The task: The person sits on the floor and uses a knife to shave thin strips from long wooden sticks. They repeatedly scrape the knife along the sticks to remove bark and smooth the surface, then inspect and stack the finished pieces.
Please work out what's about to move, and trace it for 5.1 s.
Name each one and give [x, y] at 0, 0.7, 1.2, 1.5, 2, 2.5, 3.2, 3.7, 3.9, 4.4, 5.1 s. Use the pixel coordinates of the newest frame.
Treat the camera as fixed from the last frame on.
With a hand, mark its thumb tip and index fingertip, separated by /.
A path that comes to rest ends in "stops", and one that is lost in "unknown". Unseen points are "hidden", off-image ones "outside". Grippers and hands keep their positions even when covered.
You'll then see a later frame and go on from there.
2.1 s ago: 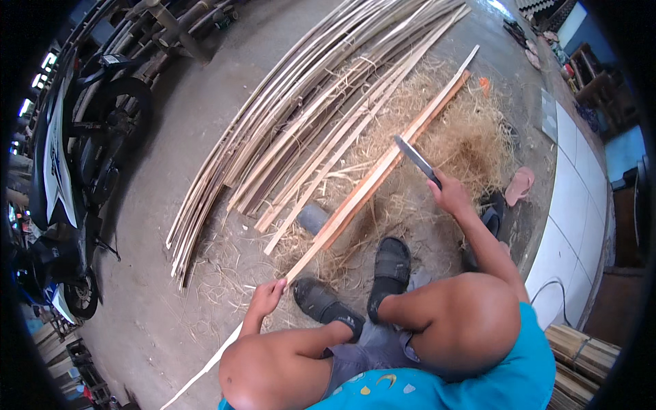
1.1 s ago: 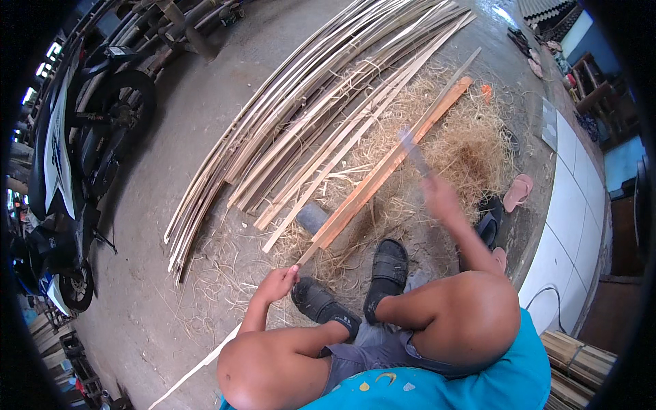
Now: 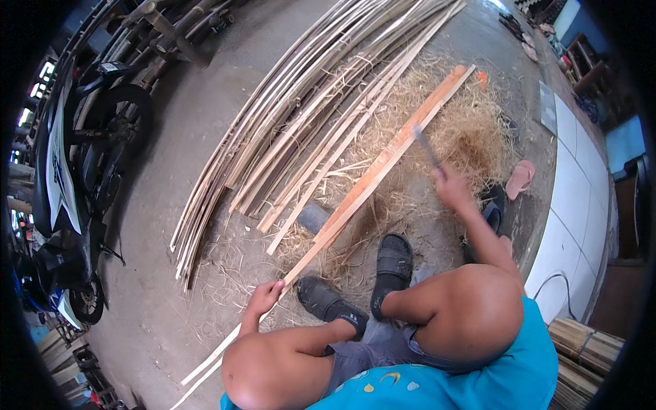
knife with black handle: [428, 150] [340, 231] [408, 169] [410, 163] [415, 153] [422, 143] [416, 165] [401, 171] [345, 223] [352, 201] [348, 223]
long thin bamboo strip: [340, 222] [342, 219] [338, 224] [325, 240] [313, 252] [315, 253] [311, 258] [306, 260] [307, 255] [310, 267] [303, 272]
left hand: [282, 281]/[279, 290] [299, 266]/[300, 283] [287, 280]/[288, 295] [278, 292]/[278, 305] [290, 282]/[289, 293] [301, 271]/[304, 282] [284, 281]/[284, 293] [297, 276]/[294, 283] [305, 263]/[299, 266] [307, 276]/[306, 284] [302, 265]/[302, 280]
right hand: [435, 174]/[437, 169] [374, 249]/[376, 236] [415, 201]/[417, 191] [424, 186]/[427, 177] [427, 178]/[430, 170] [430, 168]/[432, 167] [424, 187]/[427, 177] [415, 199]/[417, 192] [379, 244]/[379, 233] [377, 226]/[380, 215] [379, 242]/[376, 228]

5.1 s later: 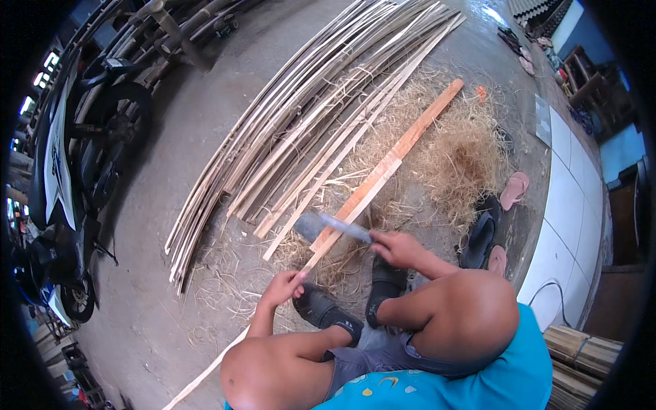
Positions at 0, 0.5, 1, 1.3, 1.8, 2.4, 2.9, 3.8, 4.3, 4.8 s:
knife with black handle: [347, 229] [333, 250] [377, 193] [393, 187] [391, 201] [364, 266] [344, 240] [389, 201] [412, 180] [340, 233]
long thin bamboo strip: [301, 275] [293, 280] [283, 288] [252, 319] stops
long thin bamboo strip: [340, 155] [340, 155] [340, 155] [340, 155] [354, 139] [360, 129] [398, 161] [390, 160] [386, 176] [373, 180]
left hand: [300, 268]/[300, 284] [308, 263]/[300, 267] [285, 281]/[287, 298] [225, 323]/[222, 316] [317, 172]/[312, 173] [364, 132]/[362, 135] [405, 157]/[404, 158] [398, 155]/[399, 157] [304, 251]/[291, 254] [302, 262]/[300, 274]
right hand: [378, 248]/[375, 234] [373, 258]/[371, 245] [392, 224]/[395, 211] [408, 212]/[411, 201] [397, 229]/[401, 218] [372, 275]/[367, 253] [385, 243]/[384, 243] [366, 284]/[365, 281] [428, 214]/[431, 196] [401, 195]/[402, 184]

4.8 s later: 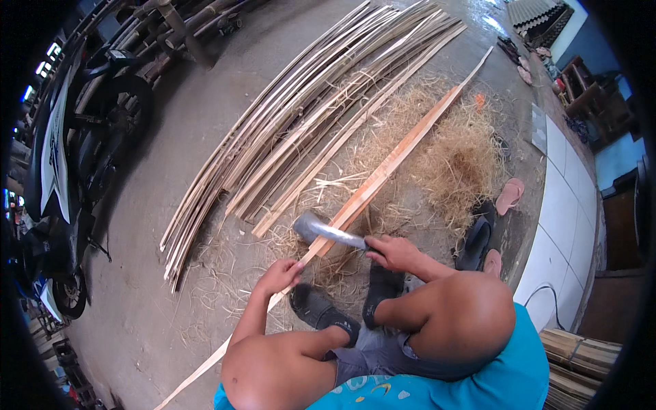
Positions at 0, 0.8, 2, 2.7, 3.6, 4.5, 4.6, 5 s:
knife with black handle: [339, 236] [365, 204] [340, 230] [446, 158] [453, 166] [343, 232] [351, 223] [390, 184]
long thin bamboo strip: [374, 184] [377, 201] [343, 215] [350, 226] [335, 233] [325, 241] [314, 249] [306, 258]
left hand: [301, 263]/[299, 276] [294, 278]/[294, 283] [279, 286]/[278, 295] [292, 280]/[289, 284] [286, 286]/[281, 290] [290, 274]/[290, 282] [284, 292]/[283, 297] [277, 287]/[274, 293]
right hand: [401, 200]/[402, 190] [383, 232]/[385, 222] [377, 248]/[376, 238] [446, 184]/[448, 182] [446, 187]/[448, 184] [378, 236]/[378, 224] [383, 243]/[382, 232] [399, 218]/[400, 206]

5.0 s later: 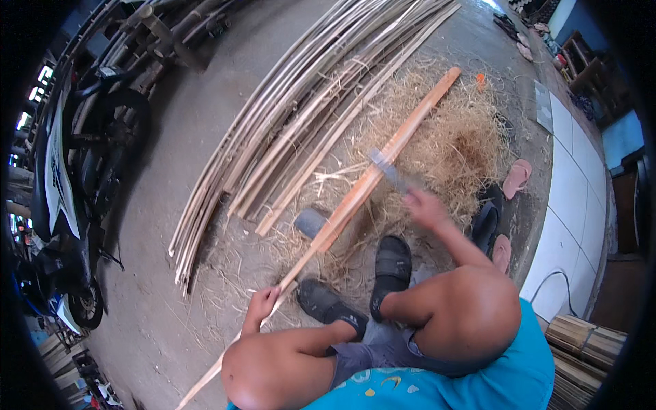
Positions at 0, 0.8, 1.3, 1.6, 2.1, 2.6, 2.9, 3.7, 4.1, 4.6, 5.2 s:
knife with black handle: [391, 172] [332, 253] [332, 243] [436, 140] [441, 162] [364, 203] [368, 197] [382, 196] [381, 199] [380, 199] [425, 179]
long thin bamboo strip: [310, 253] [318, 250] [312, 256] [282, 297] [294, 277] [292, 279] [277, 295] [290, 293] [290, 293] [290, 293] hidden
long thin bamboo strip: [333, 139] [333, 139] [333, 139] [333, 139] [333, 139] [333, 139] [333, 139] [333, 139] [359, 112] [421, 21] [390, 173]
left hand: [283, 284]/[281, 290] [316, 262]/[310, 261] [303, 271]/[301, 281] [270, 308]/[268, 316] [298, 268]/[294, 274] [290, 273]/[290, 294] [277, 284]/[277, 305] [282, 194]/[279, 189] [306, 190]/[300, 183] [266, 138]/[262, 155] [310, 269]/[307, 281]
right hand: [402, 207]/[402, 195] [368, 270]/[365, 257] [374, 245]/[374, 232] [443, 166]/[446, 162] [438, 186]/[442, 179] [389, 223]/[390, 212] [393, 226]/[394, 211] [396, 226]/[400, 206] [396, 228]/[401, 209] [394, 226]/[401, 210] [430, 215]/[437, 201]

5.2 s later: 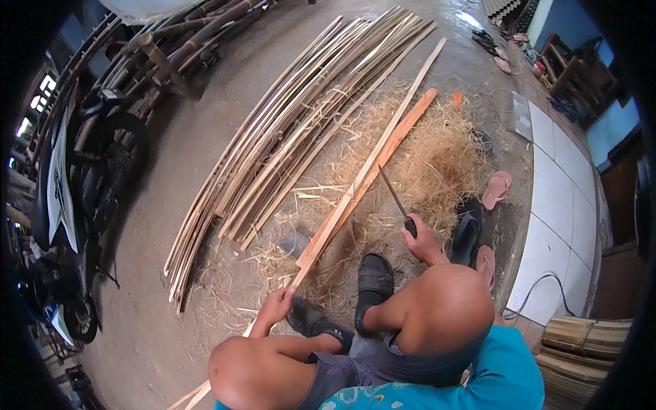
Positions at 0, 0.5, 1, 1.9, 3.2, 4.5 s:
knife with black handle: [396, 198] [340, 247] [390, 212] [391, 236] hidden [369, 259]
long thin bamboo strip: [351, 193] [336, 203] [340, 190] [256, 259] stops
bunch of shaved bamboo strips: [242, 340] [242, 340] [242, 340] [226, 366] [203, 390] [219, 368]
left hand: [292, 289]/[291, 301] [288, 286]/[291, 291] [290, 282]/[281, 279] [234, 346]/[235, 360] [231, 312]/[239, 304] [237, 325]/[229, 318]
right hand: [404, 231]/[409, 217] [376, 256]/[371, 243] [396, 237]/[400, 226] [404, 263]/[407, 247] [281, 223]/[258, 205] [374, 134]/[399, 128]

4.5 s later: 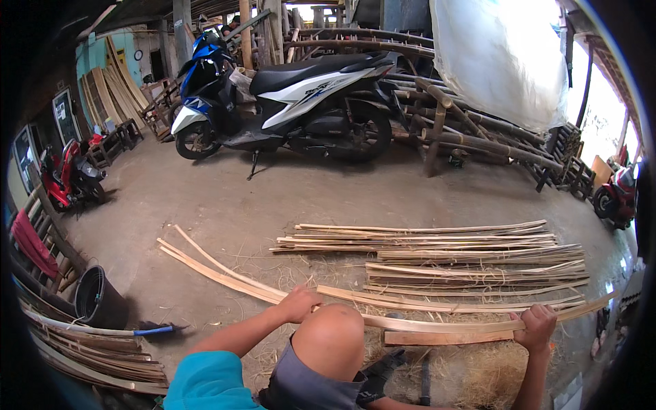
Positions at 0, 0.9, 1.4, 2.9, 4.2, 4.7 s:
bunch of shaved bamboo strips: [369, 320] [496, 276] [482, 301] [494, 289] [557, 285] [563, 276]
left hand: [323, 311]/[322, 302] [529, 272]/[499, 293] [423, 283]/[415, 286] [410, 298]/[411, 271] [397, 294]/[390, 269] [391, 261]/[373, 267]
right hand: [518, 316]/[529, 323] [399, 286]/[402, 271] [487, 280]/[473, 274] [567, 270]/[549, 279] [606, 235]/[595, 239] [599, 238]/[603, 237]

